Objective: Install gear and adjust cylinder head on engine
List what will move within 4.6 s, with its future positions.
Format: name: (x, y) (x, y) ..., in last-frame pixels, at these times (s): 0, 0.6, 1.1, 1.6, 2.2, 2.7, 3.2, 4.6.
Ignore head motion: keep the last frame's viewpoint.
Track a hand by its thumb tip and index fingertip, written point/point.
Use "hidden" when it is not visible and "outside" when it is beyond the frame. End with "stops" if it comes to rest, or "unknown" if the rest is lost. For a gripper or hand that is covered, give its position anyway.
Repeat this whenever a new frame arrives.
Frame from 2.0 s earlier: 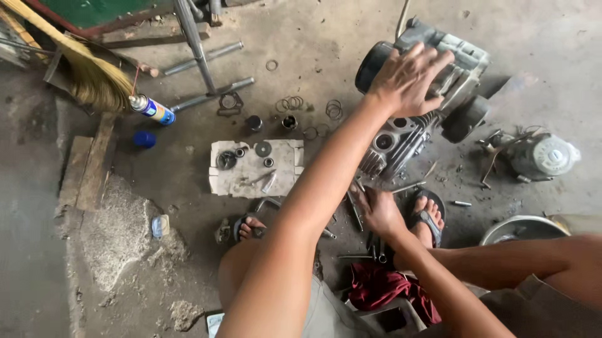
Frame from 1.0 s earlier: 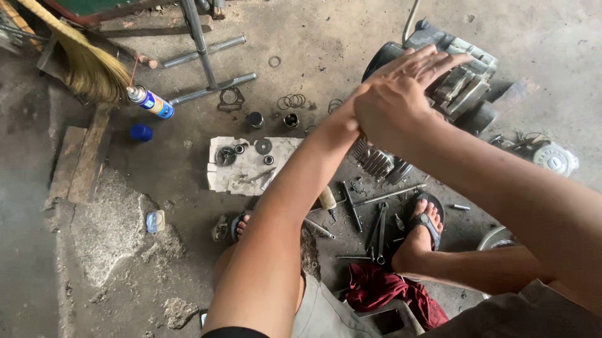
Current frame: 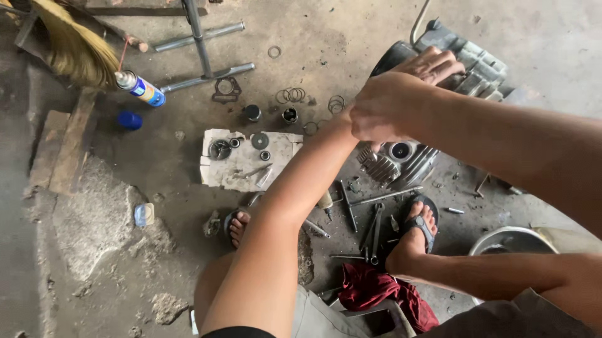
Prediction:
motorcycle engine with cylinder head: (447, 99) (438, 95) (439, 96) (437, 95) (439, 87) (441, 95) (448, 92) (445, 100)
small metal wrench: hidden (388, 134) hidden hidden hidden hidden hidden (407, 180)
left hand: (436, 90)/(461, 69) (444, 121)/(460, 68) (449, 110)/(465, 69) (446, 114)/(459, 71) (450, 107)/(457, 72) (444, 105)/(454, 68) (422, 81)/(448, 70) (452, 111)/(479, 72)
right hand: (400, 135)/(397, 124) (405, 129)/(413, 142) (362, 141)/(375, 128) (346, 144)/(353, 125) (366, 138)/(372, 116) (402, 150)/(405, 148) (376, 133)/(409, 116) (409, 190)/(421, 211)

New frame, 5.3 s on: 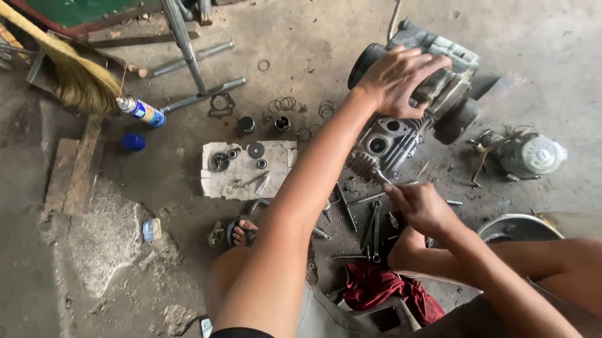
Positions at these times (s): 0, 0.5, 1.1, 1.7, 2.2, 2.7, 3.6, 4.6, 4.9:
small metal wrench: (385, 179) (377, 183) (376, 183) (374, 192) (356, 179) (355, 177) (368, 196) (375, 191) (372, 196)
right hand: (386, 189)/(404, 209) (381, 188)/(408, 201) (377, 190)/(385, 200) (374, 202)/(388, 212) (357, 182)/(366, 206) (354, 187)/(354, 205) (368, 203)/(382, 230) (369, 198)/(382, 220) (370, 203)/(393, 225)

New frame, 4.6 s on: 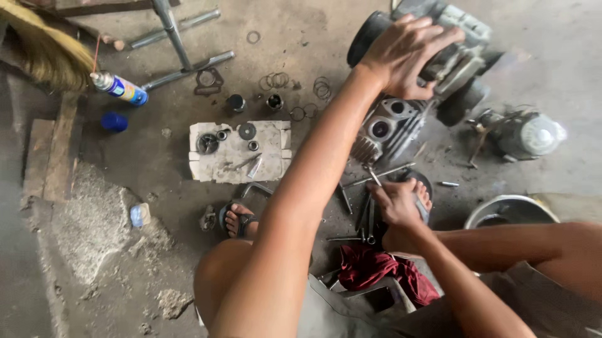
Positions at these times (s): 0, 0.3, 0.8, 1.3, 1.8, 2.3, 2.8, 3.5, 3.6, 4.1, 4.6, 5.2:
small metal wrench: (374, 177) (372, 182) (388, 156) (386, 155) (388, 159) (355, 168) (353, 162) (350, 164) (351, 164) (375, 149) hidden hidden
left hand: (432, 85)/(459, 38) (443, 81)/(459, 43) (437, 83)/(455, 41) (431, 82)/(458, 32) (439, 84)/(460, 40) (433, 84)/(455, 43) (434, 83)/(458, 40) (432, 82)/(460, 30) (435, 83)/(461, 35) (437, 82)/(458, 34) (418, 43)/(463, 32) (431, 28)/(456, 32)
right hand: (368, 184)/(381, 206) (370, 190)/(394, 213) (392, 162)/(397, 161) (386, 161)/(411, 176) (391, 167)/(409, 186) (352, 175)/(363, 197) (350, 166)/(357, 191) (345, 165)/(351, 187) (346, 162)/(336, 155) (371, 154)/(397, 170) (355, 126)/(372, 110) (378, 115)/(393, 114)

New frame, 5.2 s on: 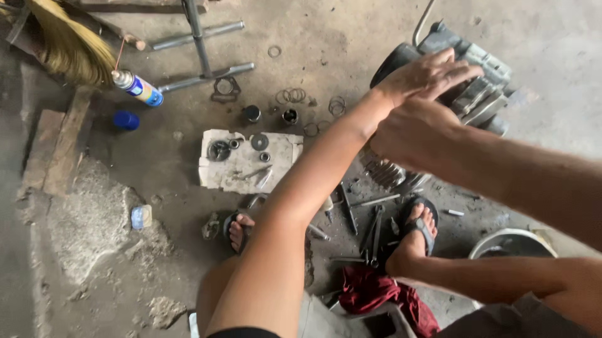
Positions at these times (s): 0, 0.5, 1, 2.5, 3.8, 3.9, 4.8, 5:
motorcycle engine with cylinder head: (446, 100) (456, 99) (456, 116) (485, 131) (482, 128) (481, 128) (486, 122) (496, 128)
small metal wrench: hidden hidden (484, 213) (435, 173) hidden hidden (443, 180) (442, 171)
left hand: (457, 65)/(482, 72) (458, 80)/(483, 70) (464, 136)/(472, 68) (478, 138)/(469, 76) (474, 140)/(464, 80) (475, 140)/(465, 80) (478, 138)/(468, 75) (489, 140)/(481, 74)
right hand: (406, 143)/(422, 144) (401, 142)/(413, 156) (505, 212)/(493, 210) (432, 175)/(434, 180) (433, 179)/(432, 183) (432, 178)/(428, 182) (447, 177)/(435, 186) (428, 197)/(425, 200)

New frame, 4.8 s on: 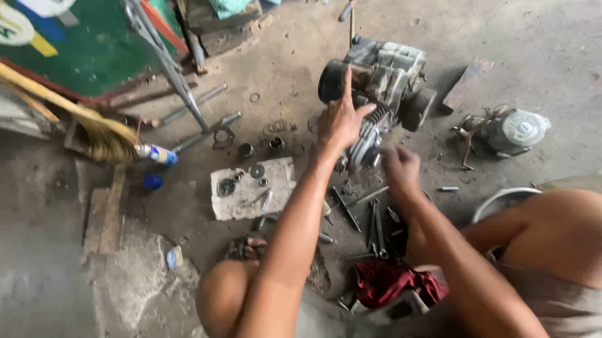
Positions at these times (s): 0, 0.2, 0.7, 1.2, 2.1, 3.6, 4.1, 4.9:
small metal wrench: (384, 152) (386, 146) (390, 134) (388, 134) (387, 135) (387, 134) (391, 134) (391, 131)
right hand: (386, 149)/(379, 160) (391, 173)/(392, 178) (396, 137)/(396, 139) (388, 137)/(391, 142) (386, 138)/(379, 146) (387, 139)/(387, 137) (390, 137)/(389, 145) (392, 134)/(393, 147)

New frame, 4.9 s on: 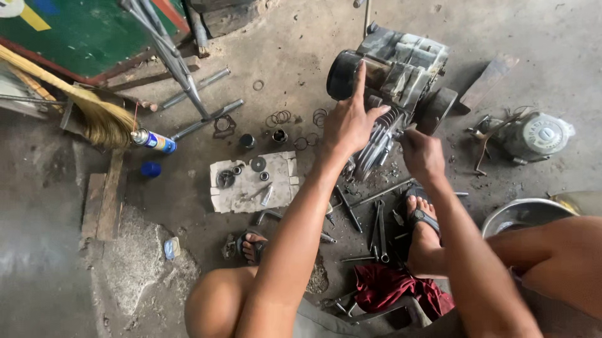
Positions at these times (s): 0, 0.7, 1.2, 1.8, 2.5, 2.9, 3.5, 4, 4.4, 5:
motorcycle engine with cylinder head: (390, 92) (392, 93) (397, 93) (391, 91) (380, 90) (366, 88) (363, 96) stops
small metal wrench: (404, 132) (406, 134) (407, 135) (422, 129) (452, 101) (425, 115) (387, 175) (377, 204) (370, 198) (352, 188)
left hand: (389, 106)/(358, 61) (390, 112)/(362, 65) (384, 111)/(352, 60) (349, 132)/(326, 99) (327, 132)/(313, 125) (294, 104)/(290, 93) (264, 103)/(273, 96) (267, 190)/(274, 195) (264, 162)/(251, 160) (262, 156)/(262, 152)
right hand: (405, 136)/(405, 150) (409, 138)/(410, 141) (403, 137)/(413, 146) (415, 132)/(425, 132) (433, 95)/(437, 100) (411, 108)/(417, 115) (383, 174)/(383, 174) (366, 216)/(379, 215) (362, 197)/(364, 199) (340, 185)/(343, 186)

